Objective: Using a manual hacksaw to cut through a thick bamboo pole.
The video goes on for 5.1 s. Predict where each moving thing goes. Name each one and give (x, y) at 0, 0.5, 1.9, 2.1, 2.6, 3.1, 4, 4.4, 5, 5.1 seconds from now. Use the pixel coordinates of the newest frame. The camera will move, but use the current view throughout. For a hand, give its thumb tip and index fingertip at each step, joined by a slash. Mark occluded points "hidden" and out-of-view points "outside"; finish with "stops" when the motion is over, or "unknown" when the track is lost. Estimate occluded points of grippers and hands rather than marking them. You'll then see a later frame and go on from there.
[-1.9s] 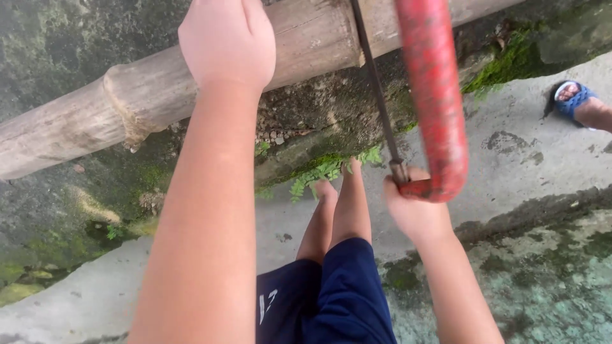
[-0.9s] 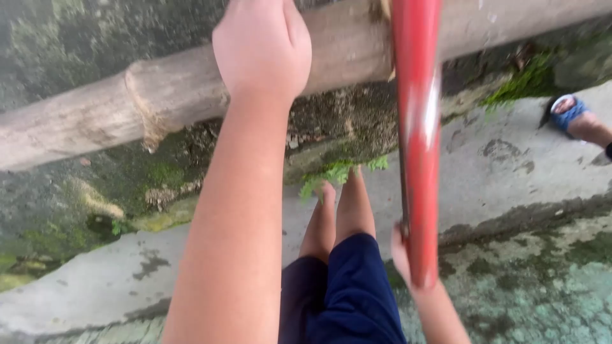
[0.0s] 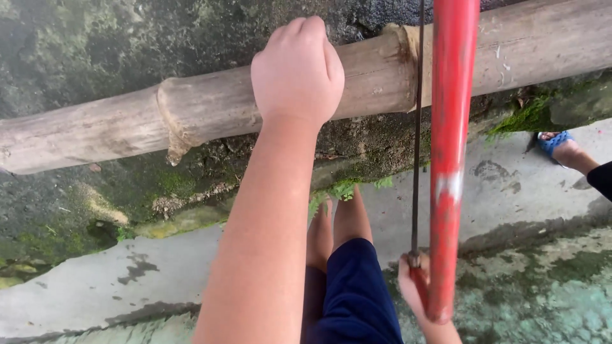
red-framed hacksaw: (447, 177) (508, 148) (545, 91) (466, 183) (467, 184) (465, 183) (487, 21) (527, 30) (525, 132) (576, 81)
left hand: (316, 46)/(319, 58) (314, 46)/(316, 56) (318, 45)/(322, 50) (319, 46)/(322, 58) (317, 48)/(319, 62) (316, 49)/(319, 62) (317, 46)/(320, 44) (313, 48)/(317, 59) (311, 44)/(314, 53) (313, 43)/(315, 50)
right hand: (404, 254)/(408, 269) (408, 261)/(415, 280) (397, 200)/(396, 212) (399, 240)/(407, 255) (391, 241)/(394, 254) (388, 236)/(395, 251) (417, 223)/(432, 241) (412, 197)/(432, 203) (405, 252)/(414, 267) (406, 228)/(409, 239)

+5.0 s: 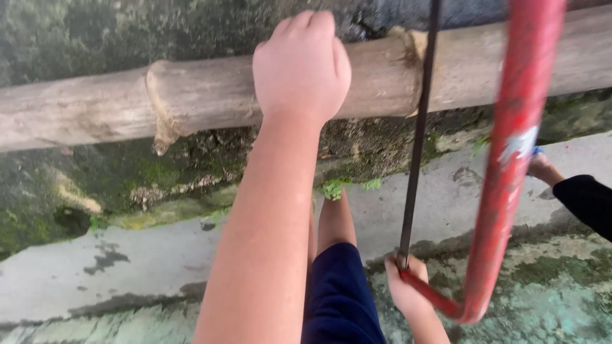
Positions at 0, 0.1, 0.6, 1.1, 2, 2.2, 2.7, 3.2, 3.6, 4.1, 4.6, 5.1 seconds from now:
red-framed hacksaw: (514, 145) (566, 101) (476, 175) (489, 105) (527, 106) outside (521, 124) (502, 159) (546, 75) (502, 92) (479, 169) (486, 71)
left hand: (322, 42)/(324, 51) (325, 40)/(326, 48) (327, 47)/(329, 58) (325, 47)/(329, 57) (325, 43)/(326, 52) (325, 45)/(328, 55) (322, 45)/(325, 57) (325, 66)/(329, 66) (328, 65)/(332, 65) (327, 63)/(334, 65) (328, 61)/(335, 62) (325, 66)/(333, 68)
right hand: (394, 256)/(402, 271) (396, 232)/(400, 244) (393, 266)/(394, 279) (394, 234)/(396, 247) (392, 256)/(400, 272) (393, 202)/(408, 216) (390, 263)/(397, 278) (394, 270)/(396, 277) (381, 222)/(391, 234) (391, 250)/(397, 266) (391, 270)/(400, 286) (393, 229)/(398, 242)

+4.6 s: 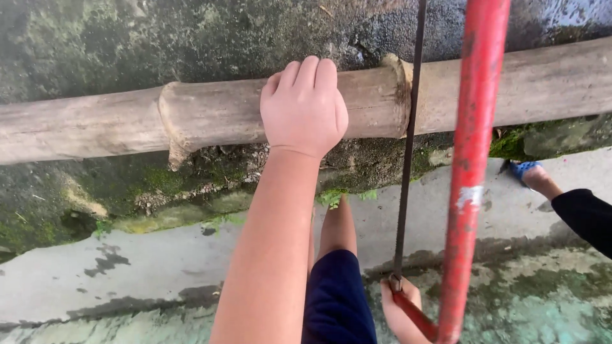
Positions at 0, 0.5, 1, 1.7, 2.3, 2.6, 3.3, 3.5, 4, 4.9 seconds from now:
red-framed hacksaw: (468, 186) (473, 96) (517, 107) (520, 95) (467, 168) (499, 78) (525, 74) (452, 193) (493, 81) (487, 151)
right hand: (383, 283)/(391, 299) (384, 242)/(389, 255) (379, 224)/(384, 242) (376, 244)/(383, 259) (381, 257)/(386, 272) (381, 232)/(389, 246) (382, 229)/(392, 244) (380, 266)/(385, 278) (394, 259)/(402, 272) (382, 248)/(382, 260)

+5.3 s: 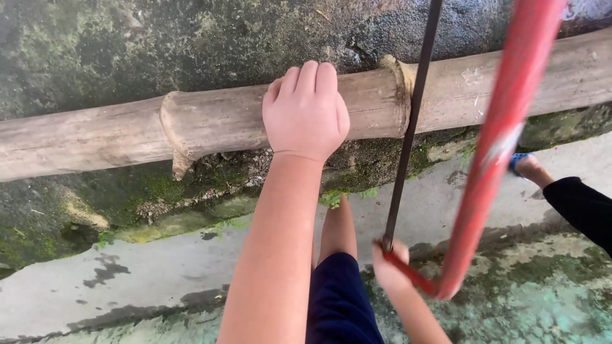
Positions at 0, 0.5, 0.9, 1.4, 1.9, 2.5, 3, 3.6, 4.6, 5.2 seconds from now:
red-framed hacksaw: (499, 143) (485, 110) (469, 70) outside outside (383, 66) (402, 72) stops
left hand: (320, 90)/(325, 91) (323, 92)/(329, 93) (323, 87)/(326, 84) (326, 86)/(327, 81) (322, 90)/(326, 82) (325, 88)/(329, 82) (326, 88)/(328, 77) (322, 94)/(325, 73) (336, 90)/(331, 84) (340, 87)/(332, 83)
right hand: (375, 242)/(377, 252) (380, 236)/(380, 245) (386, 208)/(394, 221) (394, 235)/(404, 230) (400, 243)/(410, 249) (384, 243)/(406, 251) (400, 261)/(431, 248) (536, 47)/(557, 47) (541, 52)/(562, 46) (542, 53)/(563, 47)

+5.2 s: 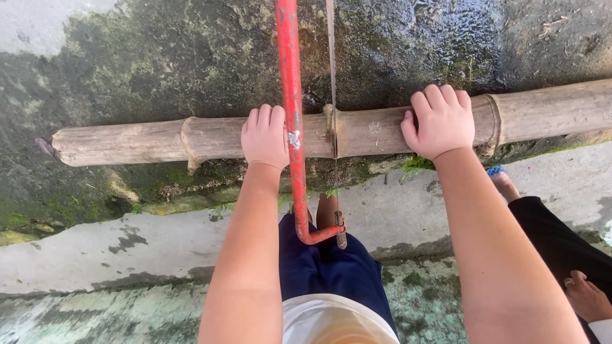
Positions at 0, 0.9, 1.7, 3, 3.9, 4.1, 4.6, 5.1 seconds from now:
left hand: (285, 123)/(280, 120) (284, 125)/(282, 125) (283, 111)/(283, 117) (287, 125)/(286, 122) (284, 152)/(285, 120) (249, 161)/(258, 112) (260, 165)/(271, 113) (268, 161)/(273, 115)

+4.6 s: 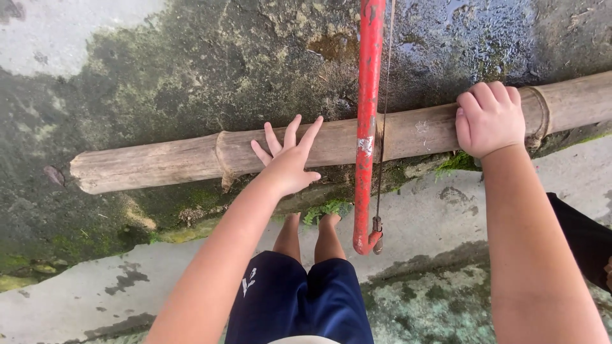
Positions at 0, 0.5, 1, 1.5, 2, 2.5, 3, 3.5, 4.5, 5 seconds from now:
red-framed hacksaw: (365, 141) (365, 141) (365, 141) (365, 141) (327, 111) (358, 123) (393, 195) (426, 151) (387, 192) (408, 183)
left hand: (312, 175)/(321, 119) (310, 173)/(317, 124) (318, 153)/(316, 126) (316, 153)/(313, 127) (319, 149)/(318, 126) (313, 139)/(316, 122) (313, 136)/(314, 121) (308, 130)/(311, 117) (305, 133)/(300, 126) (305, 129)/(300, 126)
right hand: (463, 109)/(463, 106) (465, 110)/(465, 107) (462, 110)/(464, 108) (480, 140)/(481, 129) (365, 243)/(379, 229) (373, 230)/(378, 242) (374, 247)/(376, 255) (371, 230)/(371, 239) (380, 258)/(379, 258) (374, 252)/(374, 258)

